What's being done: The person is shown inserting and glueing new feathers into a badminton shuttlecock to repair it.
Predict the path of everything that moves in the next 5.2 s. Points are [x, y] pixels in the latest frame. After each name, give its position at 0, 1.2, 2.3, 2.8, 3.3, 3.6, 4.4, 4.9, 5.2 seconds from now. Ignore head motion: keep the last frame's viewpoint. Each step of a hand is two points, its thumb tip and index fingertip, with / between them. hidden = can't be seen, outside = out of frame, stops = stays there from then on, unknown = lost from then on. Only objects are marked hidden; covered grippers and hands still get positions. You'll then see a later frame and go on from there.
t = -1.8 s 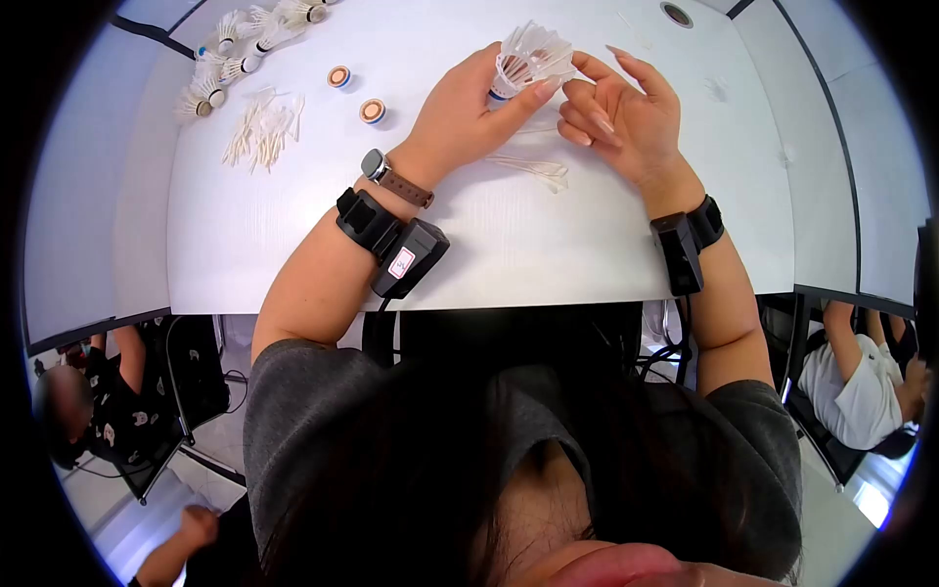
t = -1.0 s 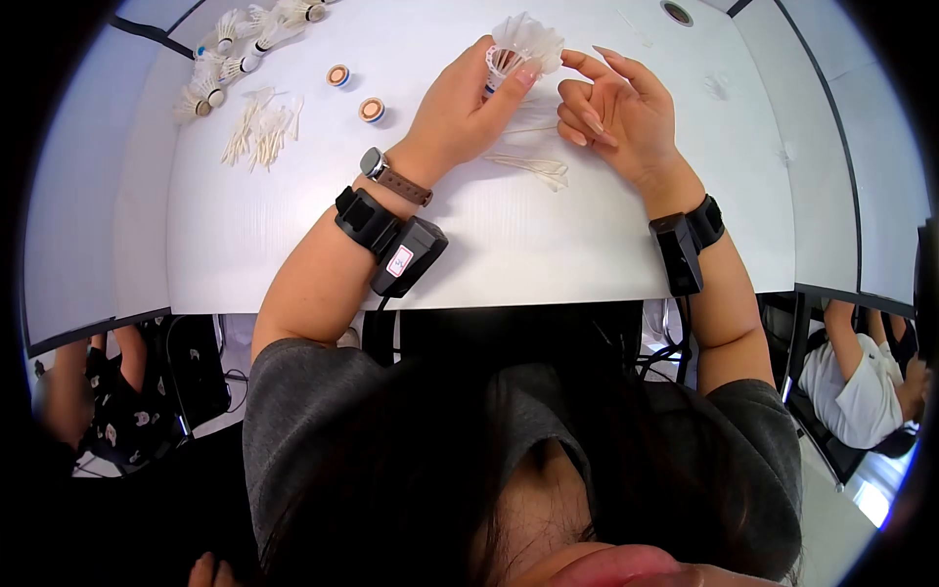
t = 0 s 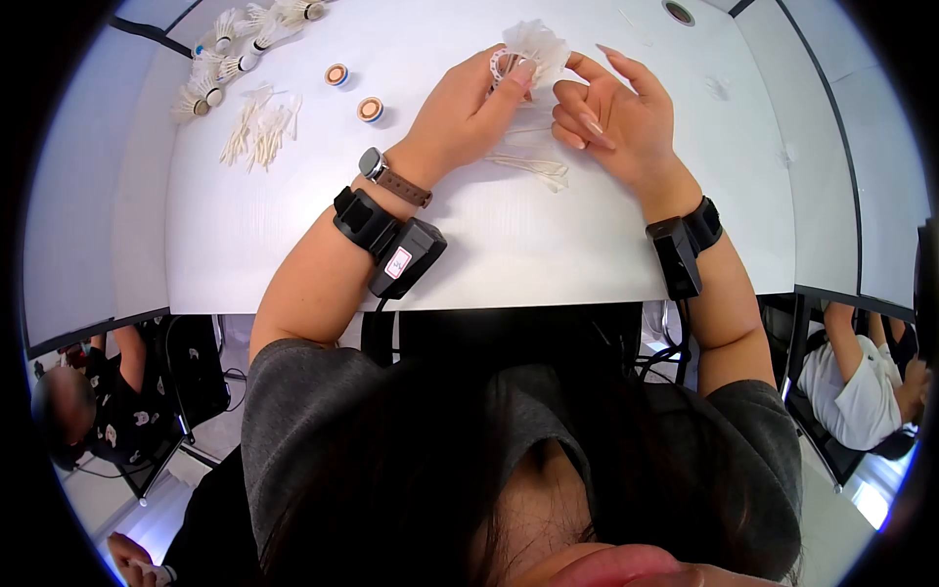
white shuttlecock with blue band and plastic ring: [527, 57] [538, 60] [537, 64] [538, 63] [527, 54] [506, 44] [532, 76] [496, 39] [510, 54]
small bunch of white feathers: [531, 167] [531, 167] [531, 167] [531, 167] [531, 167] [531, 167] [515, 121] [503, 93] [503, 100]
left hand: [523, 73]/[531, 79] [519, 66]/[526, 75] [517, 62]/[519, 82] [516, 63]/[521, 84] [508, 58]/[523, 63] [537, 116]/[520, 50] [552, 130]/[528, 52] [547, 105]/[513, 41] [518, 110]/[489, 39]
right hand: [608, 52]/[551, 62] [606, 51]/[549, 64] [626, 47]/[558, 49] [639, 46]/[566, 45] [650, 47]/[584, 50] [675, 43]/[611, 36] [679, 37]/[603, 39] [689, 36]/[610, 55] [689, 32]/[609, 60]

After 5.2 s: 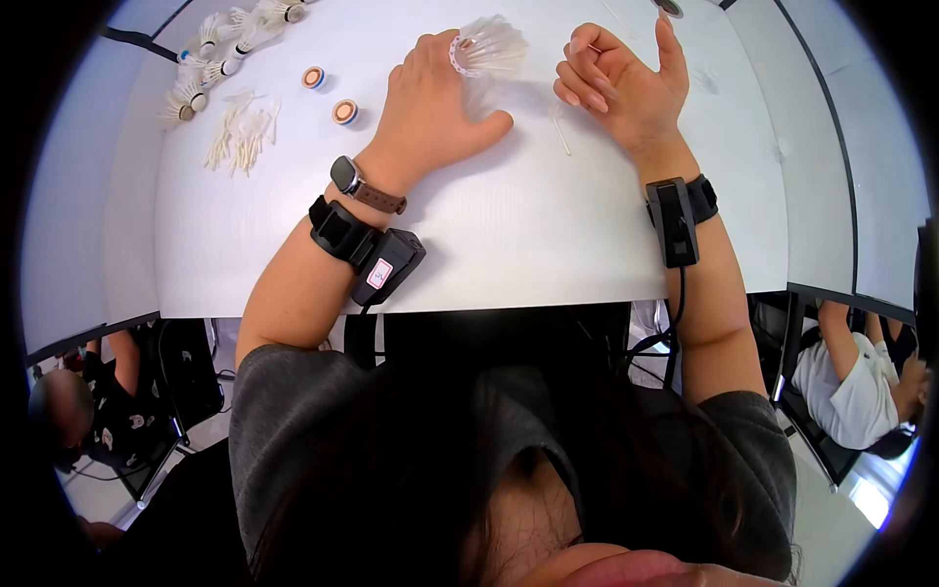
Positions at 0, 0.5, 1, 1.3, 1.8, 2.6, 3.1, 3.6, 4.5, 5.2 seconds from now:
white shuttlecock with blue band and plastic ring: [483, 50] [460, 36] [452, 36] [446, 36] [436, 36] [409, 34] [413, 36] [421, 37] [430, 41] [417, 39]
small bunch of white feathers: [478, 97] [483, 76] [482, 58] [483, 50] [477, 48] [444, 30] [453, 39] [458, 42] [472, 55] [480, 49]
left hand: [493, 107]/[460, 35] [481, 89]/[453, 34] [482, 70]/[449, 38] [475, 67]/[444, 36] [467, 58]/[435, 30] [452, 39]/[421, 21] [453, 55]/[425, 36] [451, 54]/[430, 30] [460, 50]/[443, 34] [457, 39]/[453, 28]
right hand: [669, 20]/[582, 51] [657, 20]/[573, 57] [647, 17]/[569, 59] [643, 17]/[569, 60] [635, 16]/[564, 62] [632, 16]/[563, 63] [629, 17]/[560, 65] [625, 17]/[557, 65] [619, 22]/[558, 70] [592, 22]/[532, 47]

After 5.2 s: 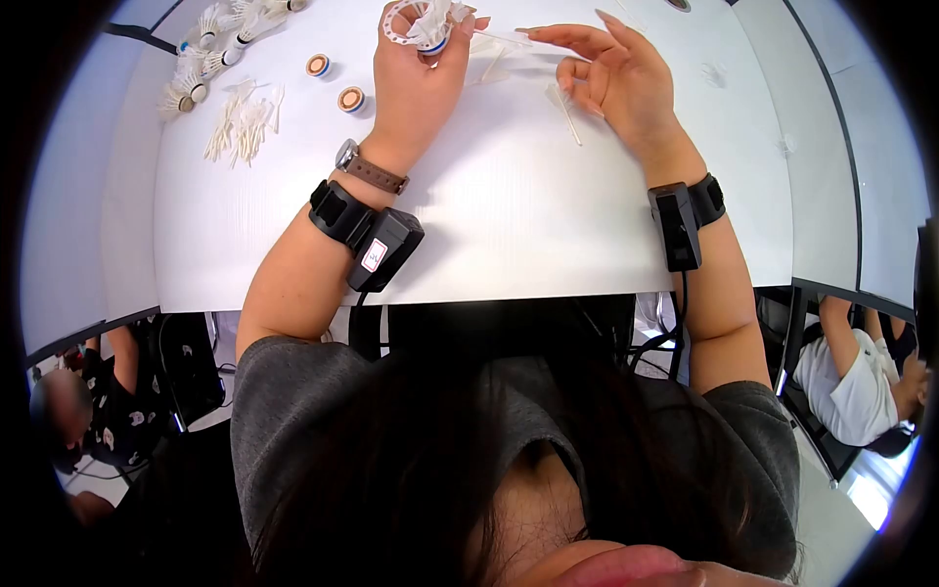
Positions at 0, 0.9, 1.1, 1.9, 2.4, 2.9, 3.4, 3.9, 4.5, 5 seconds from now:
white shuttlecock with blue band and plastic ring: [427, 25] [460, 31] [465, 31] [468, 30] [486, 33] [479, 33] [473, 31] [470, 32] [486, 36] [494, 41]
small bunch of white feathers: [491, 37] [513, 35] [518, 34] [513, 39] [519, 45] [516, 39] [532, 36] stops
left hand: [468, 26]/[464, 15] [496, 50]/[484, 34] [499, 49]/[484, 32] [497, 52]/[491, 30] [518, 61]/[516, 33] [510, 62]/[501, 35] [503, 54]/[495, 37] [503, 54]/[492, 37] [506, 69]/[513, 44] [512, 83]/[506, 54]
right hand: [606, 13]/[544, 36] [613, 24]/[556, 21] [624, 22]/[569, 19] [560, 51]/[537, 45] [566, 57]/[523, 56] [595, 36]/[540, 39] [618, 27]/[572, 23] [584, 35]/[558, 31] [552, 69]/[517, 75] [555, 72]/[518, 80]

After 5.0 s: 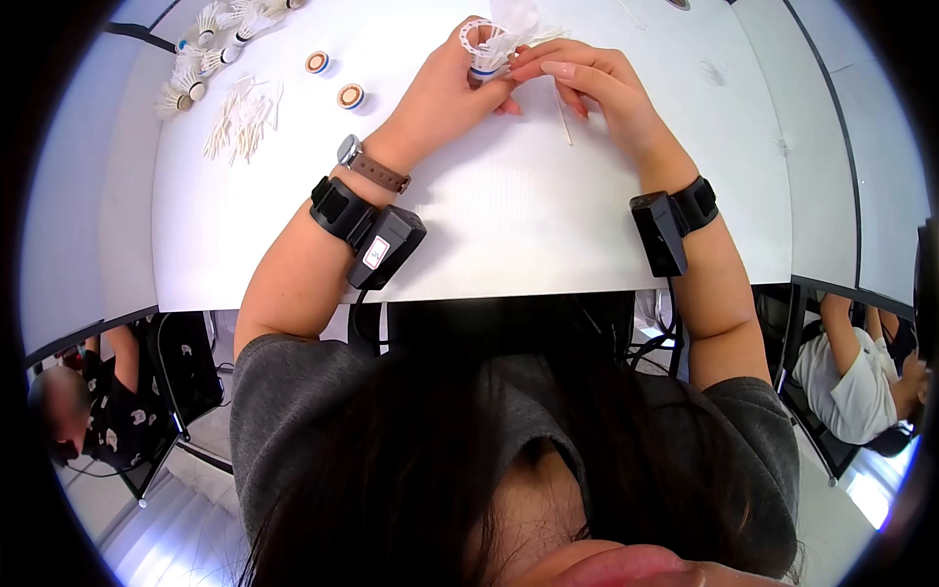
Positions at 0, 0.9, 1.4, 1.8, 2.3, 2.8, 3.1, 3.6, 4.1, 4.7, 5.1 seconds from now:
small bunch of white feathers: [538, 37] [519, 54] [535, 42] [539, 40] [547, 43] stops
left hand: [512, 81]/[507, 51] [523, 78]/[504, 44] [512, 59]/[501, 48] [518, 62]/[505, 52] [526, 66]/[512, 53] [526, 68]/[511, 55] [524, 69]/[511, 55] [527, 73]/[512, 56] stops
right hand: [556, 69]/[519, 77] [569, 49]/[538, 52] [595, 29]/[562, 30] [591, 31]/[573, 17] [548, 54]/[551, 13] [552, 51]/[549, 17] [550, 48]/[548, 17] [564, 39]/[552, 24] [554, 59]/[542, 32] stops

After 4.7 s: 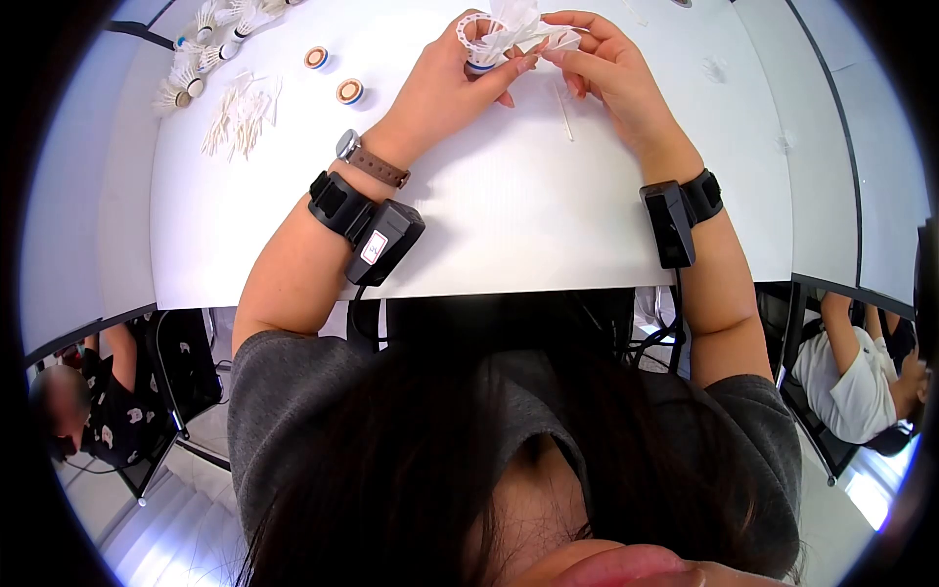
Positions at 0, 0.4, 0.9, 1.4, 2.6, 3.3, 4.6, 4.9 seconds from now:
right hand: [553, 54]/[542, 25] [556, 52]/[541, 23] [556, 45]/[548, 20] [571, 33]/[561, 13] [549, 49]/[543, 22] stops

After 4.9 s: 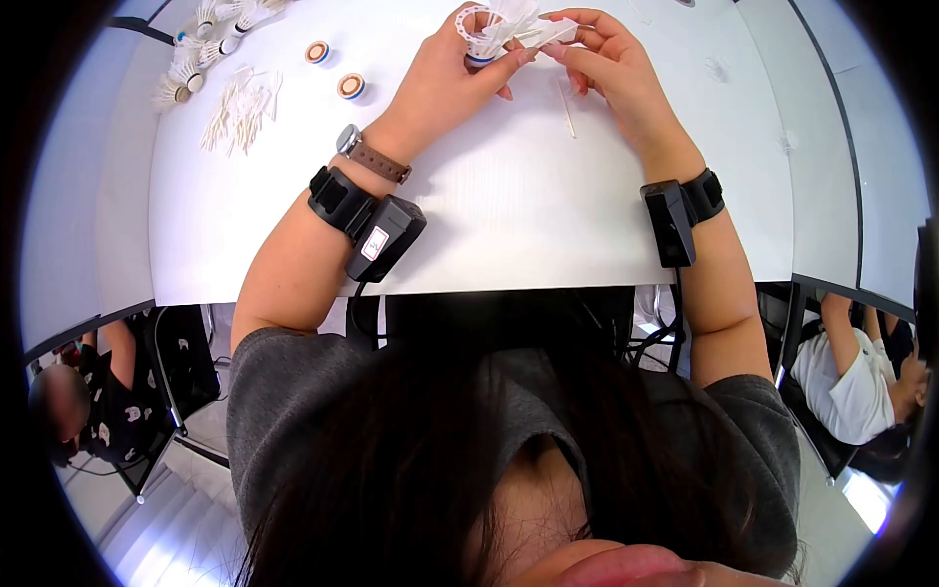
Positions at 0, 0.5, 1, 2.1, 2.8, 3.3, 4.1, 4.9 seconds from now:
right hand: [552, 48]/[551, 22] [562, 41]/[558, 18] [557, 43]/[555, 17] [553, 45]/[567, 1] [555, 37]/[573, 1] [557, 35]/[572, 3] [557, 36]/[568, 1] [570, 26]/[563, 29]

